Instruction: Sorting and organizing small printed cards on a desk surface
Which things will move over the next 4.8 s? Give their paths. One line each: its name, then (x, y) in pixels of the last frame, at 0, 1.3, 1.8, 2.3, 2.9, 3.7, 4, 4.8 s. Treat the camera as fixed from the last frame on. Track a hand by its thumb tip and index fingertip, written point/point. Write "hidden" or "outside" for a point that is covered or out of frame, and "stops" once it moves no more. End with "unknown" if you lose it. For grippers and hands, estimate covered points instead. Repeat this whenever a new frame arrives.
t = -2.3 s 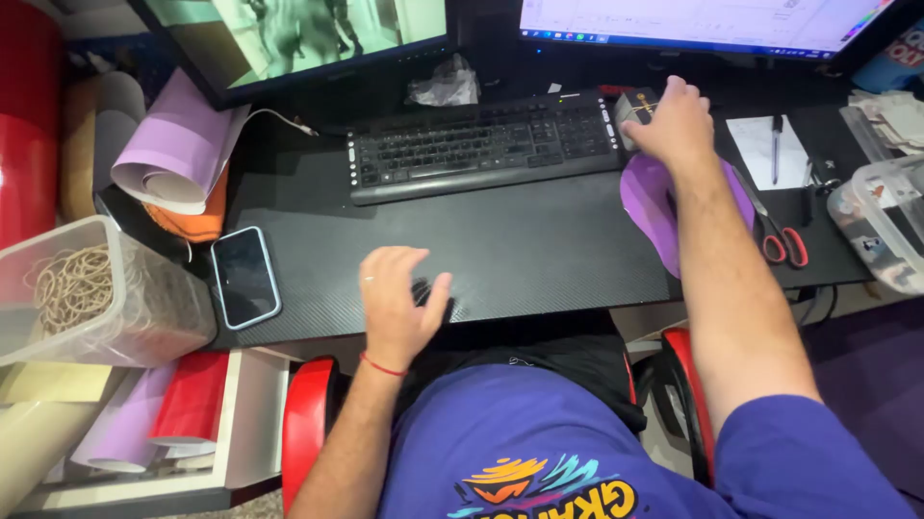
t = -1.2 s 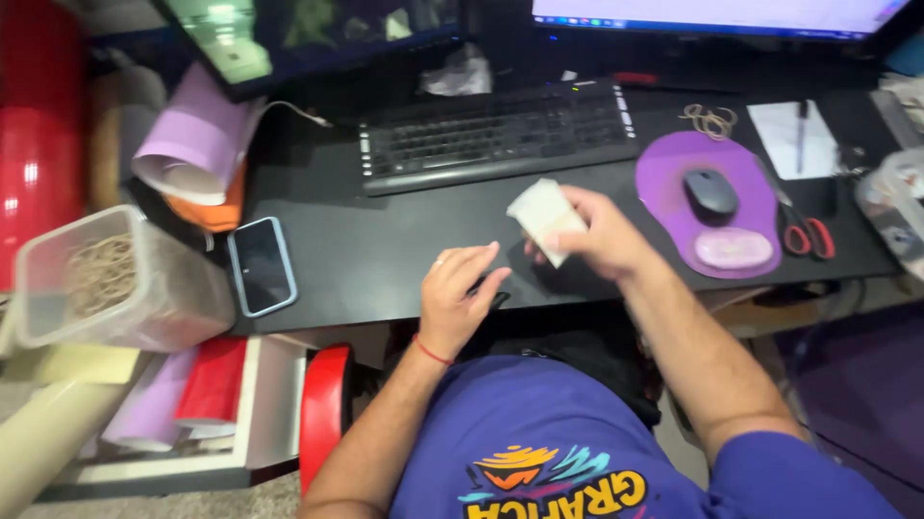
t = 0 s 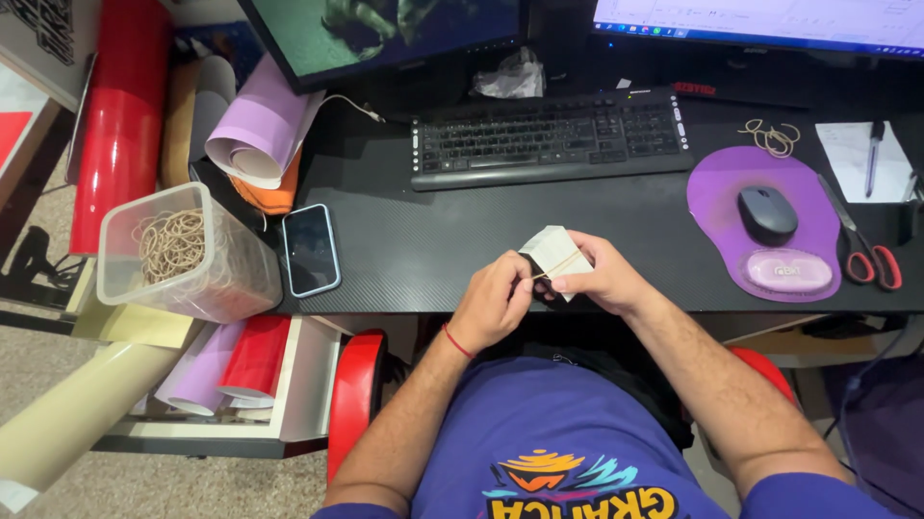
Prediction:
stack of black cards with gold logo: (557, 259) (583, 270) (568, 248) (547, 249) (555, 246) (584, 251) (581, 250) (568, 252)
smaller stack of black cards with gold logo: hidden hidden hidden hidden (518, 249) (361, 206) (353, 201) (351, 211)
tan rubber band: (550, 268) hidden (345, 205) (335, 201) stops
left hand: (530, 278)/(526, 279) (482, 252)/(450, 285) (398, 214)/(367, 179) (551, 253)/(528, 226) (541, 252)/(510, 223) (354, 195)/(333, 178) (345, 194)/(304, 167) (505, 232)/(505, 219)
right hand: (545, 293)/(534, 250) (591, 301)/(562, 251) (562, 277)/(560, 226) (542, 282)/(544, 227) (535, 280)/(541, 230) (590, 249)/(550, 242) (572, 252)/(550, 236) (551, 256)/(547, 240)

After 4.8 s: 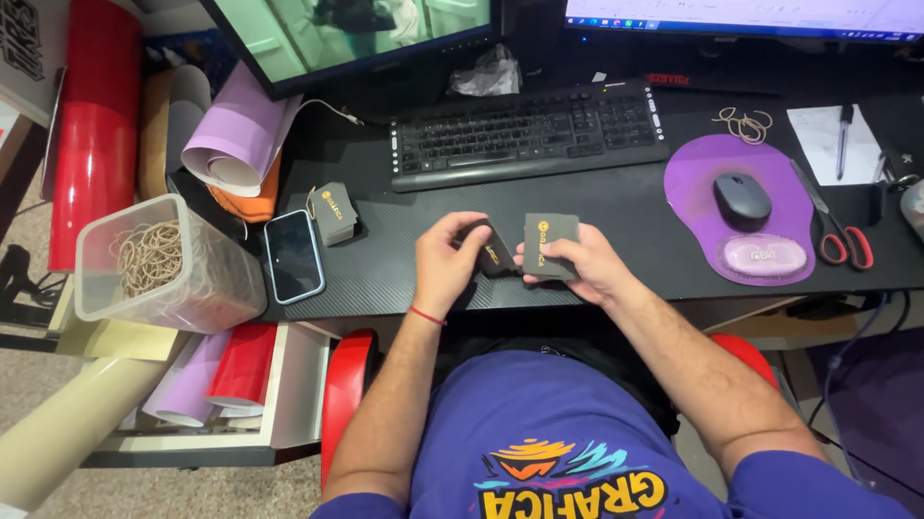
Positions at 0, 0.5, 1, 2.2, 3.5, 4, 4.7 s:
small bunch of black cards with white text: (489, 251) (474, 233) (490, 254) (486, 243) (486, 248) stops
left hand: (488, 228)/(486, 215) (492, 256)/(492, 251) (529, 273)/(515, 224) (495, 276)/(497, 267) (472, 260)/(480, 257) (499, 257)/(494, 246) (476, 247)/(475, 247)
right hand: (534, 250)/(530, 234) (538, 248)/(542, 227) (521, 274)/(528, 244) (530, 256)/(535, 232) (529, 254)/(532, 229) (528, 268)/(533, 233) (538, 245)/(536, 228)

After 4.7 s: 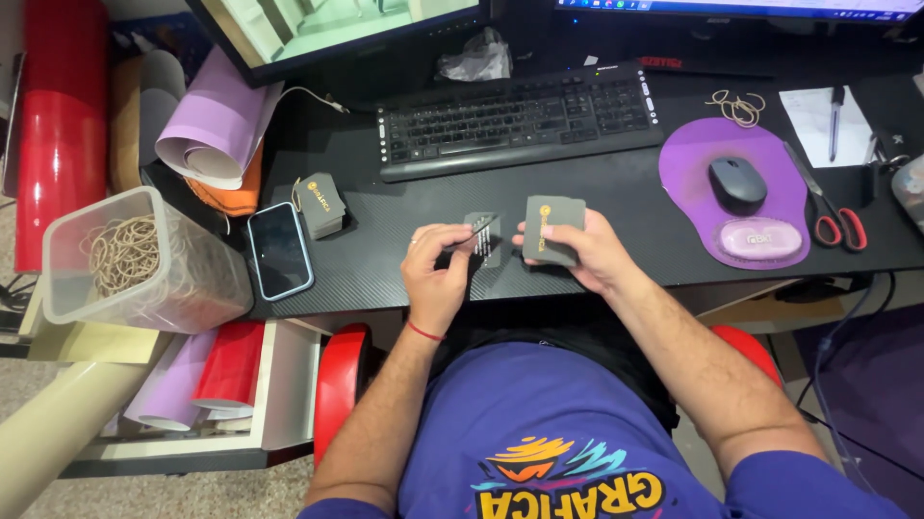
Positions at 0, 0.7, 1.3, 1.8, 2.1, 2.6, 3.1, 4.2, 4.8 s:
stack of black cards with gold logo: (553, 231) (547, 235) (542, 249) (551, 231) (552, 231) (546, 237) (544, 246) (550, 233) (541, 247)
left hand: (472, 236)/(471, 236) (483, 254)/(490, 247) (516, 270)/(505, 235) (471, 238)/(461, 229) (474, 246)/(476, 243) (466, 257)/(488, 256) (513, 262)/(491, 220) (471, 254)/(486, 248) (505, 252)/(493, 230)
right hand: (536, 233)/(533, 215) (530, 244)/(530, 217) (521, 274)/(519, 233) (531, 236)/(530, 213) (533, 241)/(534, 215) (527, 251)/(528, 213) (521, 270)/(521, 229) (534, 240)/(533, 214) (525, 260)/(525, 217)

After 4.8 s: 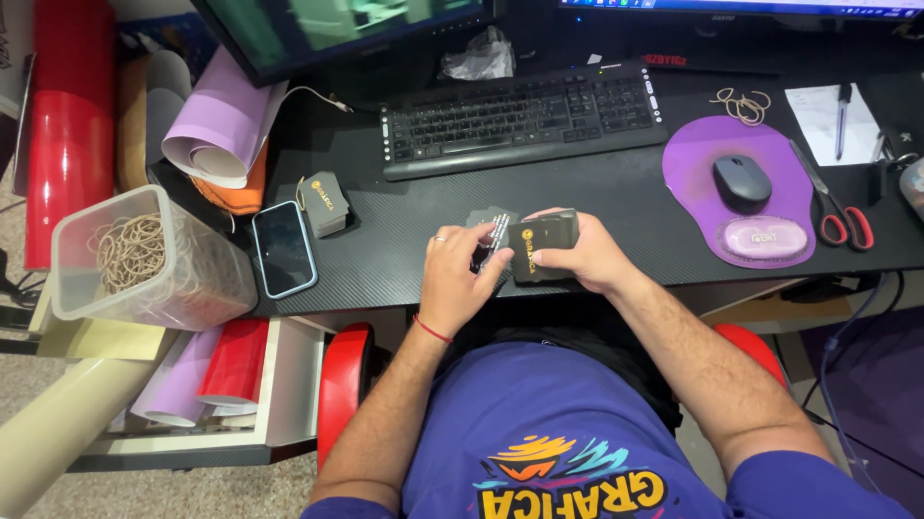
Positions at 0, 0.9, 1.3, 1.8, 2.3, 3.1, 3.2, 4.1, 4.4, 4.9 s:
stack of black cards with gold logo: (544, 247) (559, 226) (557, 230) (550, 239) (542, 253) (555, 233) (554, 232) (548, 240) (546, 242) (537, 253)
left hand: (508, 252)/(495, 229) (486, 243)/(492, 241) (480, 250)/(492, 250) (485, 263)/(492, 257) (517, 271)/(509, 236) (482, 245)/(484, 248) (484, 248)/(490, 250) (489, 263)/(497, 254) (503, 254)/(501, 241) (515, 267)/(505, 240)
right hand: (528, 260)/(528, 216) (548, 231)/(543, 205) (543, 238)/(539, 199) (531, 249)/(530, 206) (521, 279)/(515, 236) (540, 234)/(533, 200) (544, 236)/(532, 199) (532, 248)/(526, 206) (528, 255)/(526, 210) (521, 273)/(515, 230)

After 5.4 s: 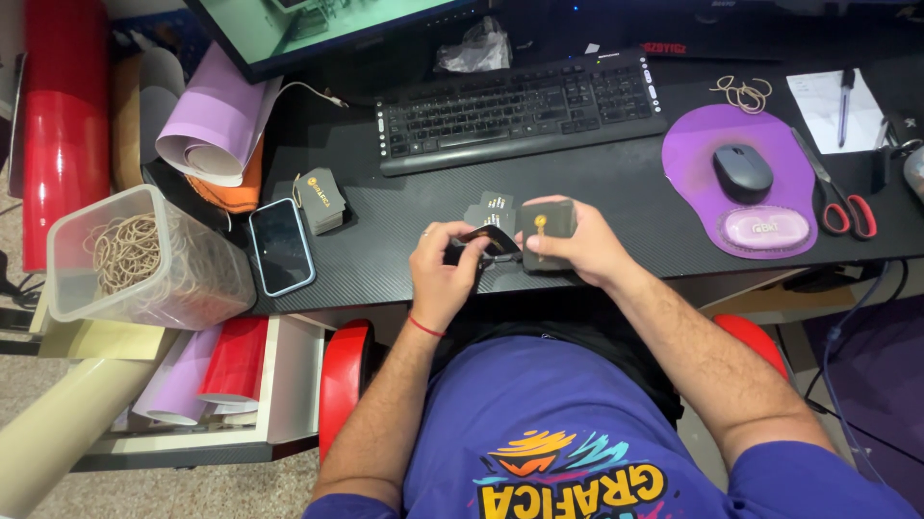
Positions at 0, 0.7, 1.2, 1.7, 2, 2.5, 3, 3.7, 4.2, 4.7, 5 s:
stack of black cards with gold logo: (547, 234) (558, 216) (552, 225) (540, 244) (545, 236) (556, 221) (552, 226) (537, 248) (548, 234) (563, 225) (550, 231)
left hand: (485, 238)/(475, 231) (479, 238)/(492, 236) (484, 260)/(493, 250) (514, 262)/(501, 233) (491, 246)/(477, 239) (477, 241)/(490, 239) (486, 260)/(492, 253) (511, 258)/(497, 237) (477, 237)/(476, 231) (478, 255)/(489, 255) (480, 253)/(491, 245)
right hand: (520, 250)/(521, 209) (549, 221)/(544, 183) (535, 234)/(535, 189) (522, 270)/(519, 219) (520, 250)/(520, 210) (544, 228)/(538, 186) (533, 233)/(532, 191) (520, 267)/(515, 225) (524, 252)/(521, 211) (557, 219)/(539, 191) (536, 236)/(530, 197)

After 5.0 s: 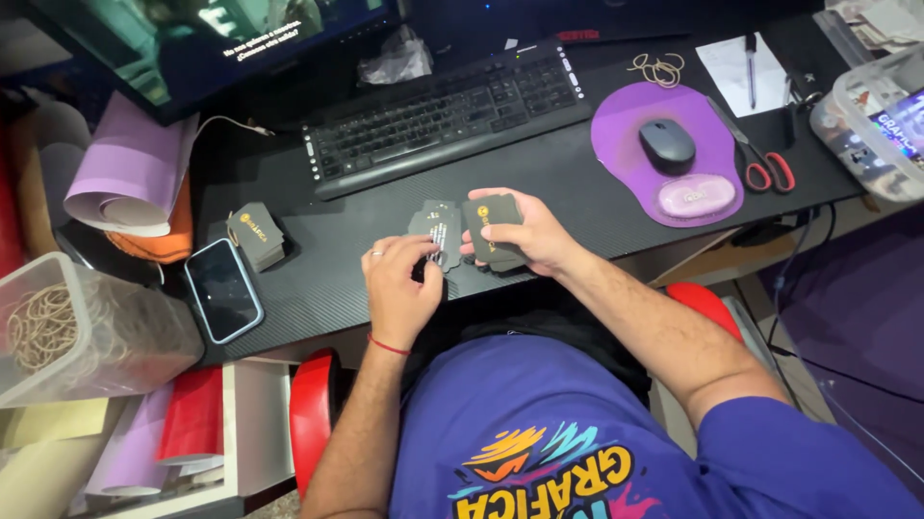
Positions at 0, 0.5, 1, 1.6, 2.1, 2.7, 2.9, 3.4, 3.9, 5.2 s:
stack of black cards with gold logo: (494, 231) (491, 235) (489, 237) (503, 235) (499, 228) (504, 225) (509, 219) (519, 215) (500, 234) (468, 275)
small bunch of black cards with white text: (436, 235) (438, 232) (437, 226) (439, 237) (436, 236) (436, 239) (441, 223) (475, 274) (450, 239) (434, 255)
left hand: (429, 263)/(439, 253) (438, 254)/(440, 251) (462, 254)/(447, 234) (424, 240)/(422, 226) (438, 268)/(442, 260) (467, 257)/(402, 227) (457, 243)/(419, 214) (483, 306)/(464, 265) (441, 262)/(437, 240) (430, 278)/(431, 234)
right hand: (481, 238)/(470, 200) (470, 257)/(466, 208) (470, 263)/(466, 215) (494, 229)/(476, 206) (483, 233)/(477, 199) (481, 229)/(482, 191) (492, 219)/(493, 184) (508, 208)/(504, 177) (490, 242)/(470, 200) (478, 288)/(444, 245)

